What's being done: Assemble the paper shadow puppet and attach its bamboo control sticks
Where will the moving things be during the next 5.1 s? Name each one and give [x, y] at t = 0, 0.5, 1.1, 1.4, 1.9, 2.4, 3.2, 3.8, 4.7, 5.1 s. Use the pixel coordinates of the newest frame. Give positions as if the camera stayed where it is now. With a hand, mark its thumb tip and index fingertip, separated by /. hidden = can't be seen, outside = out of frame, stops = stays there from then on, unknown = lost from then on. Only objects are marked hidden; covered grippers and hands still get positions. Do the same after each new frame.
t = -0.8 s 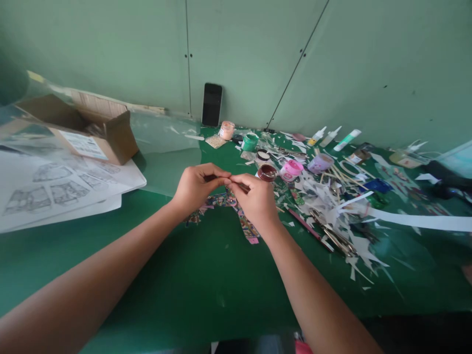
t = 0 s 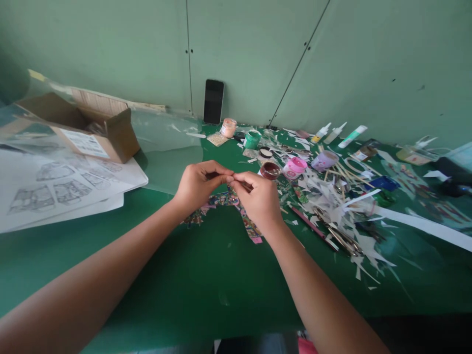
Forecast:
colorful paper shadow puppet: [227, 202] [231, 198] [230, 196] [225, 196] [220, 196] [229, 177] [230, 174] [226, 182] [221, 198] [222, 197]
bamboo control stick: hidden hidden hidden [231, 243] [227, 228] [204, 238] [196, 241] [178, 226] [174, 230] [174, 230]
bamboo control stick: hidden hidden [278, 222] [284, 226] [280, 228] [275, 230] [275, 233] [270, 239] [268, 248] [268, 248]
left hand: [234, 177]/[232, 177] [237, 183]/[235, 168] [225, 181]/[233, 184] [218, 185]/[225, 183] [199, 208]/[202, 196] [211, 148]/[193, 133] [219, 173]/[215, 173] [199, 175]/[201, 159] [213, 185]/[217, 176] [214, 182]/[223, 178]
right hand: [232, 182]/[226, 183] [236, 176]/[230, 174] [243, 181]/[238, 175] [241, 197]/[232, 193] [237, 189]/[233, 178] [241, 176]/[239, 179] [241, 173]/[245, 175] [248, 176]/[247, 180] [225, 203]/[221, 192] [240, 181]/[228, 179]

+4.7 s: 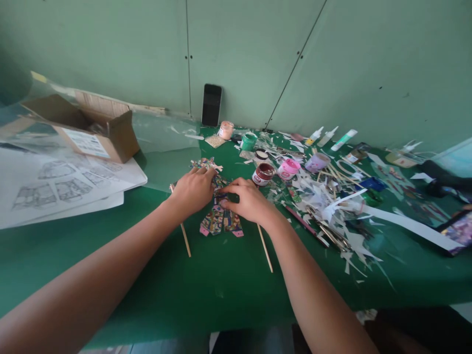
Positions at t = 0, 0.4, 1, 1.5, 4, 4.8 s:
left hand: [211, 185]/[214, 176] [211, 182]/[220, 178] [219, 195]/[229, 195] [222, 190]/[230, 189] unknown
right hand: [222, 202]/[218, 192] [236, 181]/[225, 179] [313, 168]/[308, 161] [279, 170]/[276, 168] [269, 180]/[263, 178] [290, 241]/[269, 202]

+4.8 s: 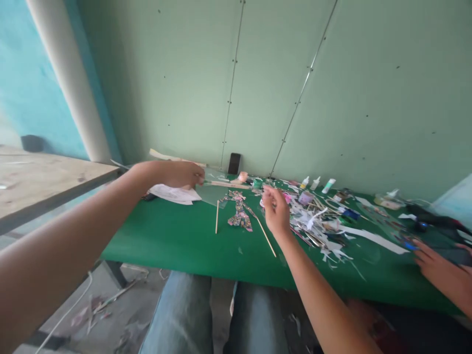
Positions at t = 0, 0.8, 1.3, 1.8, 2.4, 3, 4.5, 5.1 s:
bamboo chopstick: [223, 184] [255, 243] [263, 267] [228, 224] [198, 211] [205, 211] [231, 240] [231, 239]
bamboo chopstick: [223, 185] [251, 244] [261, 268] [223, 226] [191, 214] [196, 217] stops
pink craft knife: [291, 224] [291, 224] [291, 224] [291, 224] [291, 224] [297, 223] [262, 253] [260, 252]
clear plastic chopstick wrapper: [232, 185] [280, 259] [288, 296] hidden hidden hidden hidden hidden
left hand: [203, 177]/[199, 177] [283, 252]/[270, 259] [255, 241]/[256, 253] [227, 204]/[230, 210] [214, 203]/[212, 206] [223, 204]/[221, 207] [243, 237]/[245, 239] [243, 236]/[244, 238]
right hand: [266, 195]/[262, 190] [286, 263]/[276, 270] [312, 324]/[304, 339] unknown

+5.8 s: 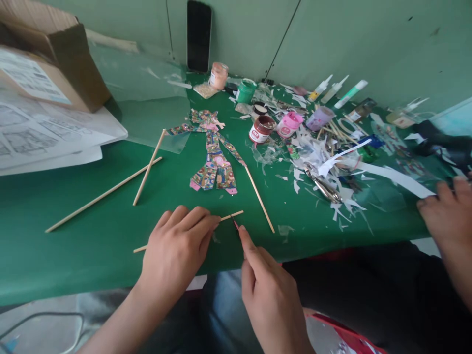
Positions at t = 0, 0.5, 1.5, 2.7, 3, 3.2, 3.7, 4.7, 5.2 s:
left hand: [214, 223]/[216, 222] [213, 223]/[217, 222] [211, 231]/[214, 225] [213, 230]/[217, 223] [217, 232]/[219, 224] [219, 231]/[219, 223] [218, 228]/[219, 222] stops
right hand: [250, 255]/[239, 226] [242, 249]/[231, 218] [245, 253]/[233, 222] [247, 259]/[232, 226] [251, 263]/[235, 226] [251, 260]/[236, 225] [251, 260]/[237, 225] stops

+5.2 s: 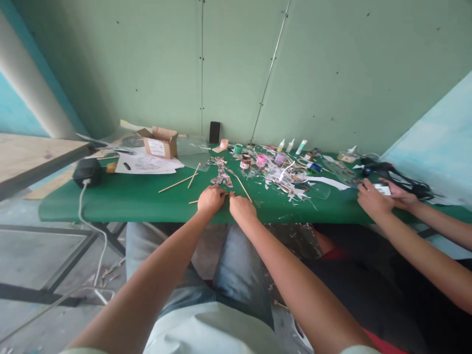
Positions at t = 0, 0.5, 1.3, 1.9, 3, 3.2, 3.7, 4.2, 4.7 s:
bamboo chopstick: [210, 199] [210, 199] [217, 221] [234, 220] [216, 222] [223, 226] [220, 240] [215, 246] [218, 245]
pink craft knife: hidden [232, 194] [238, 206] [247, 221] [264, 185] [240, 212] [233, 243] [231, 249] [232, 248]
left hand: [224, 195]/[226, 197] [224, 194]/[224, 196] [238, 210]/[235, 219] [239, 220]/[240, 232] [222, 219]/[222, 227] [230, 225]/[222, 237] [233, 239]/[215, 252] [230, 245]/[211, 259] [231, 242]/[216, 259]
right hand: [236, 202]/[232, 196] [236, 198]/[233, 191] [248, 187]/[251, 213] [252, 198]/[253, 225] [267, 191]/[264, 190] [243, 217]/[236, 213] [233, 246]/[225, 247] [232, 253]/[224, 252] [232, 249]/[225, 245]

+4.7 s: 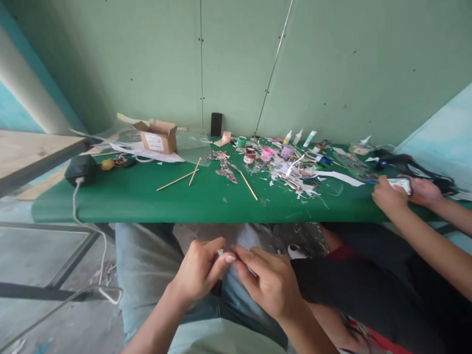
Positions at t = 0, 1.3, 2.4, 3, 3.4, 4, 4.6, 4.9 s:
bamboo control stick: [250, 187] [250, 187] hidden [223, 186] [243, 176] stops
bamboo chopstick: [219, 253] [202, 212] [197, 184] [196, 185] [193, 185] stops
pink craft knife: [236, 256] [261, 189] [277, 187] stops
left hand: [234, 252]/[218, 268] [230, 200]/[221, 215] [213, 186]/[226, 179] [211, 186]/[223, 177] [210, 184]/[219, 181] [212, 181]/[216, 178] [215, 180]/[209, 187] [214, 182]/[208, 189]
right hand: [236, 259]/[228, 253] [262, 193]/[259, 194] [228, 190]/[221, 185] [229, 189]/[223, 183] [240, 181]/[238, 184] stops

